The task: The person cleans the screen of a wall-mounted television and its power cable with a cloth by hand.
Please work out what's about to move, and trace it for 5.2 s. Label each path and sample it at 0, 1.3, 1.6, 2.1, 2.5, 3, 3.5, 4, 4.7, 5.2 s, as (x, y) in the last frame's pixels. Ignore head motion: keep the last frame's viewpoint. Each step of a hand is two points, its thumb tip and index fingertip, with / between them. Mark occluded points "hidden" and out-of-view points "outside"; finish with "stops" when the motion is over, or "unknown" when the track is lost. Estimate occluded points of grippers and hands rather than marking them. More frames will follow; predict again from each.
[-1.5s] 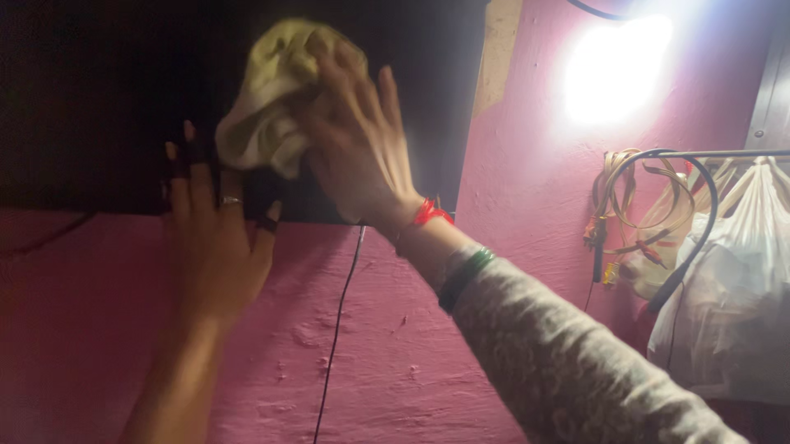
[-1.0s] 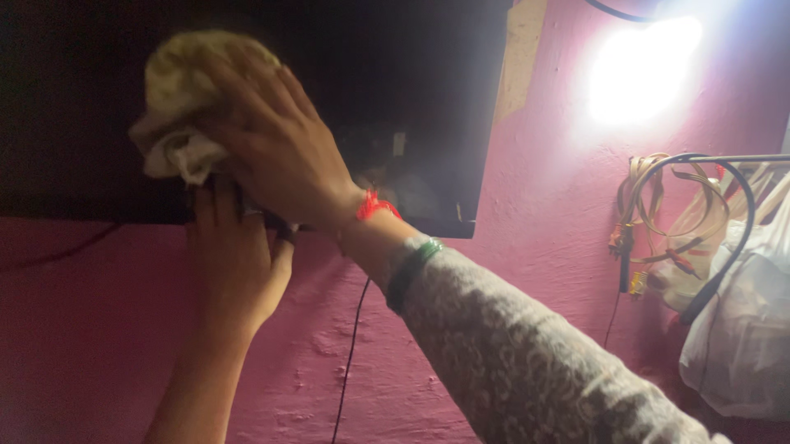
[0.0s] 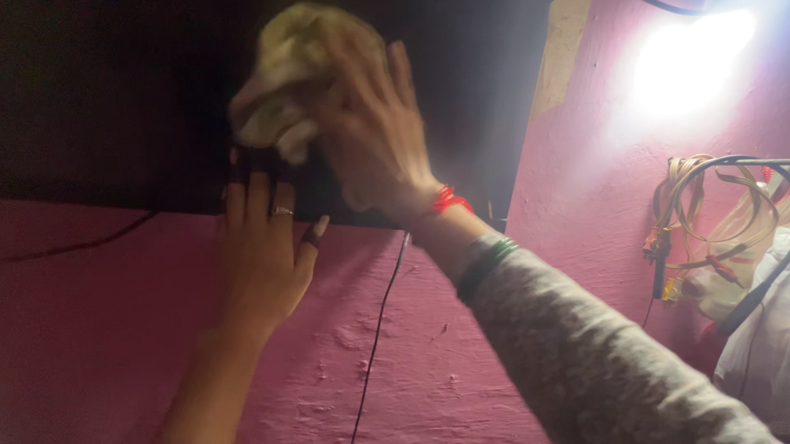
yellow-green cleaning cloth: (300, 76) (180, 119) (283, 82) (227, 114) (276, 30) (355, 105) (327, 130) (366, 28) (353, 18) (392, 104)
left hand: (319, 225)/(284, 181) (277, 178)/(227, 122) (296, 195)/(253, 149) (287, 187)/(226, 143) (325, 207)/(279, 169) (328, 219)/(273, 172) (325, 226)/(270, 146) (330, 216)/(275, 172) (332, 227)/(277, 172) (327, 224)/(274, 167)
right hand: (338, 141)/(297, 97) (215, 168)/(194, 125) (322, 131)/(276, 93) (260, 181)/(227, 143) (325, 113)/(295, 33) (375, 189)/(348, 113) (354, 199)/(330, 155) (373, 81)/(364, 44) (361, 69)/(351, 28) (395, 164)/(389, 127)

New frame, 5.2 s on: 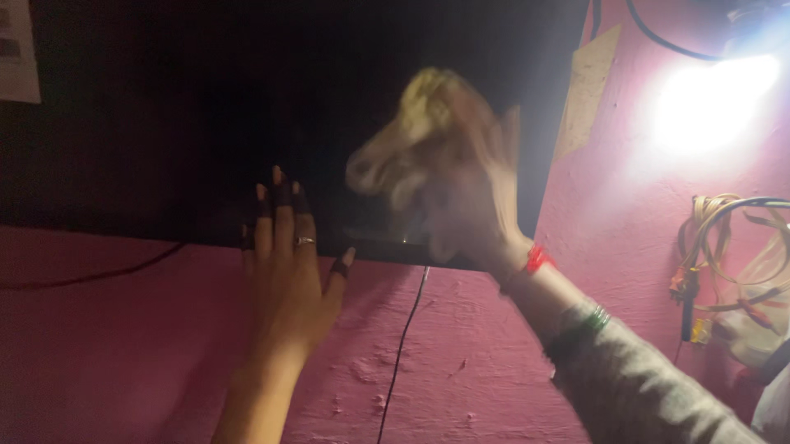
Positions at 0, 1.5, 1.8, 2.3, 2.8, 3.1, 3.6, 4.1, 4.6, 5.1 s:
yellow-green cleaning cloth: (413, 133) (380, 100) (306, 129) (375, 61) (404, 93) (324, 78) (407, 44) (407, 139) (311, 136) (340, 66)
left hand: (348, 251)/(297, 195) (347, 246)/(295, 197) (342, 256)/(294, 199) (349, 244)/(296, 200) (349, 244)/(293, 188) (341, 246)/(290, 205) (346, 243)/(290, 195) (347, 239)/(286, 171) (339, 245)/(288, 194) (342, 238)/(289, 197)
right hand: (415, 191)/(410, 156) (409, 184)/(390, 133) (340, 187)/(330, 150) (385, 132)/(378, 77) (410, 155)/(409, 106) (341, 138)/(339, 101) (418, 105)/(412, 46) (425, 202)/(411, 162) (344, 184)/(338, 163) (366, 132)/(346, 81)

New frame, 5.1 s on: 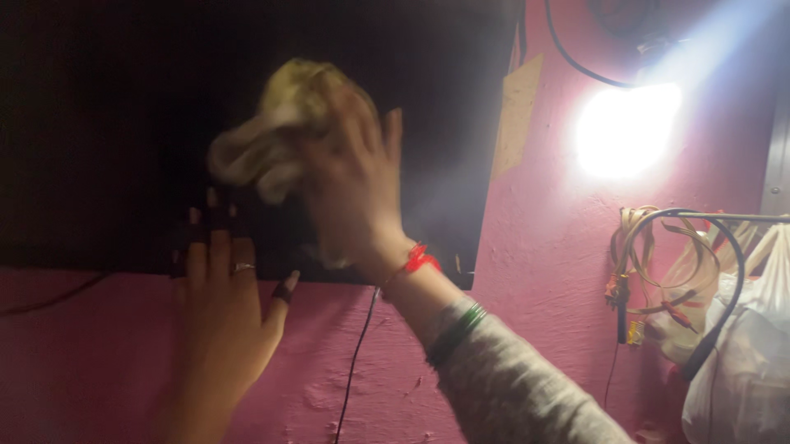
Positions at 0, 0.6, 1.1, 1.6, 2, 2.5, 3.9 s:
yellow-green cleaning cloth: (284, 127) (326, 125) (371, 174) (259, 214) (309, 166) (312, 168) (343, 171)
left hand: (292, 282)/(240, 244) (298, 286)/(247, 238) (302, 282)/(244, 223) (292, 303)/(256, 245) (290, 267)/(245, 206) (330, 230)/(319, 183) (330, 211)/(332, 157)
right hand: (311, 183)/(290, 140) (345, 169)/(334, 135) (384, 206)/(364, 195) (302, 267)/(291, 244) (326, 215)/(316, 185) (323, 248)/(340, 155) (335, 260)/(352, 204)

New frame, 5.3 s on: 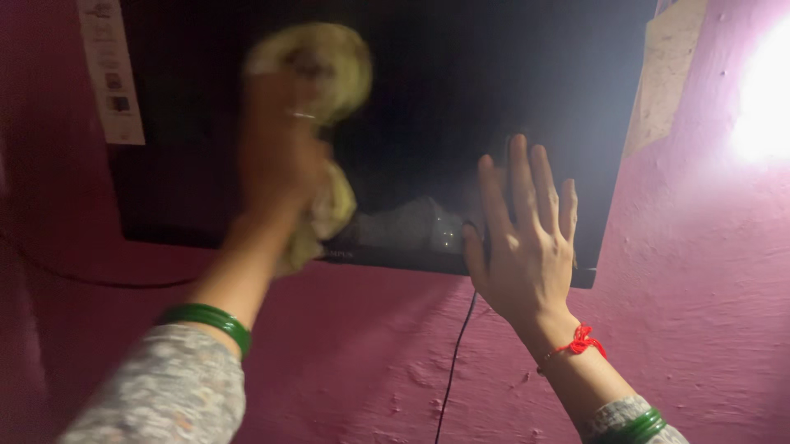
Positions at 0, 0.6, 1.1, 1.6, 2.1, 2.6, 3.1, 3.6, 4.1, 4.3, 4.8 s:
yellow-green cleaning cloth: (323, 105) (495, 91) (254, 137) (431, 133) (356, 135) (257, 170) (509, 139) (273, 139) (496, 170) (493, 173) (457, 217)
left hand: (309, 132)/(307, 93) (461, 129)/(471, 88) (211, 101)/(174, 77) (410, 137)/(417, 102) (313, 135)/(292, 97) (278, 168)/(269, 141) (465, 170)/(477, 134) (266, 166)/(236, 122) (484, 187)/(489, 136) (493, 208)/(497, 152) (410, 270)/(406, 262)
right hand: (472, 230)/(487, 160) (467, 229)/(483, 160) (465, 229)/(483, 162) (468, 231)/(482, 162) (458, 228)/(470, 163) (464, 230)/(473, 163) (473, 237)/(485, 173) (473, 235)/(482, 170) (447, 267)/(513, 166) (457, 261)/(500, 172) (467, 237)/(470, 191)

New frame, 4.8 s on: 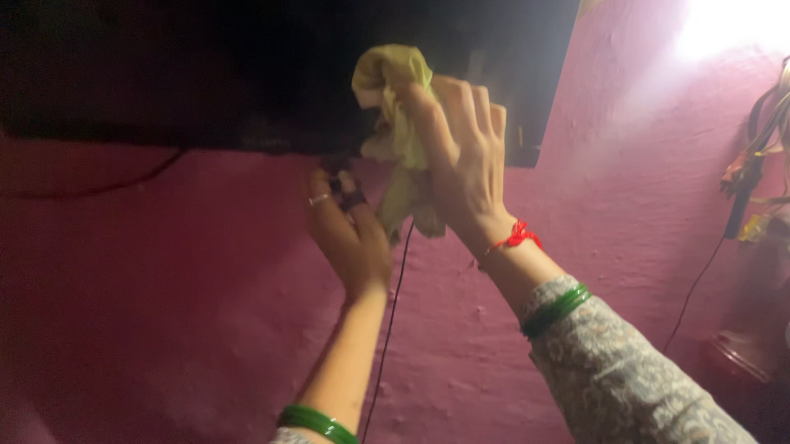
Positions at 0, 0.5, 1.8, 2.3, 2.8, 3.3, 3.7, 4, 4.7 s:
yellow-green cleaning cloth: (395, 117) (380, 181) (360, 381) (358, 260) (375, 258) (361, 439) (340, 401) (366, 358) (375, 429)
black power cable with plug: (389, 327) (380, 263) (355, 315) (354, 368) (370, 343) (368, 321) (225, 311) (220, 291) (253, 291)
left hand: (351, 181)/(348, 173) (392, 253)/(377, 237) (366, 418)/(365, 404) (375, 393)/(376, 377) (406, 371)/(408, 353) (393, 400)/(395, 378) (351, 384)/(353, 361) (332, 389)/(334, 363) (318, 329)/(329, 328)
right hand: (408, 141)/(406, 84) (390, 219)/(383, 174) (354, 402)/(370, 359) (355, 257)/(367, 239) (369, 263)/(383, 240) (349, 417)/(362, 377) (342, 436)/(353, 372) (372, 394)/(372, 330) outside/(380, 412)

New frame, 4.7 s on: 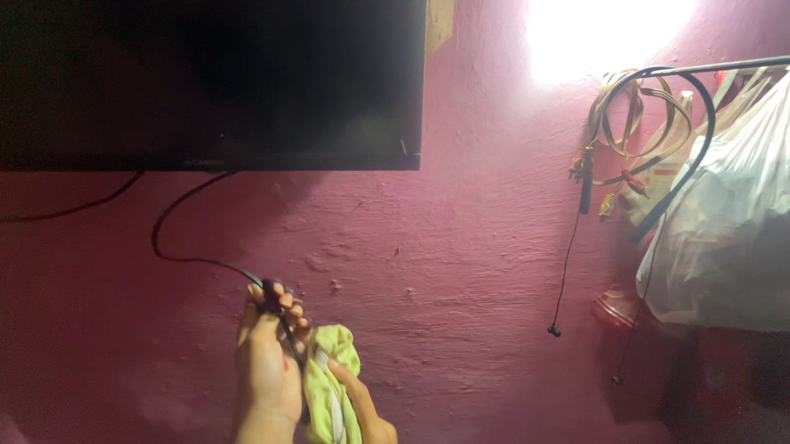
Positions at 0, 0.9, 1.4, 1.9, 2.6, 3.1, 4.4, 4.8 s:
yellow-green cleaning cloth: (331, 380) (369, 365) (402, 372) (394, 360) (454, 313) (411, 328) (445, 317) (390, 315)
black power cable with plug: (204, 261) (197, 214) (176, 291) (168, 327) (229, 342) (301, 368) (293, 392) (293, 389)
left hand: (268, 293)/(277, 292) (287, 298)/(313, 289) (318, 310)/(324, 308) (329, 323)/(328, 312) (314, 333)/(331, 310) (326, 295)/(368, 272) (317, 330)/(341, 301) (339, 328)/(358, 303)
right hand: (332, 405)/(336, 365) (378, 375)/(365, 363) (393, 365)/(385, 349) (390, 383)/(393, 354) (478, 319)/(473, 305) (411, 363)/(417, 319) (431, 350)/(449, 311) (394, 365)/(399, 311)

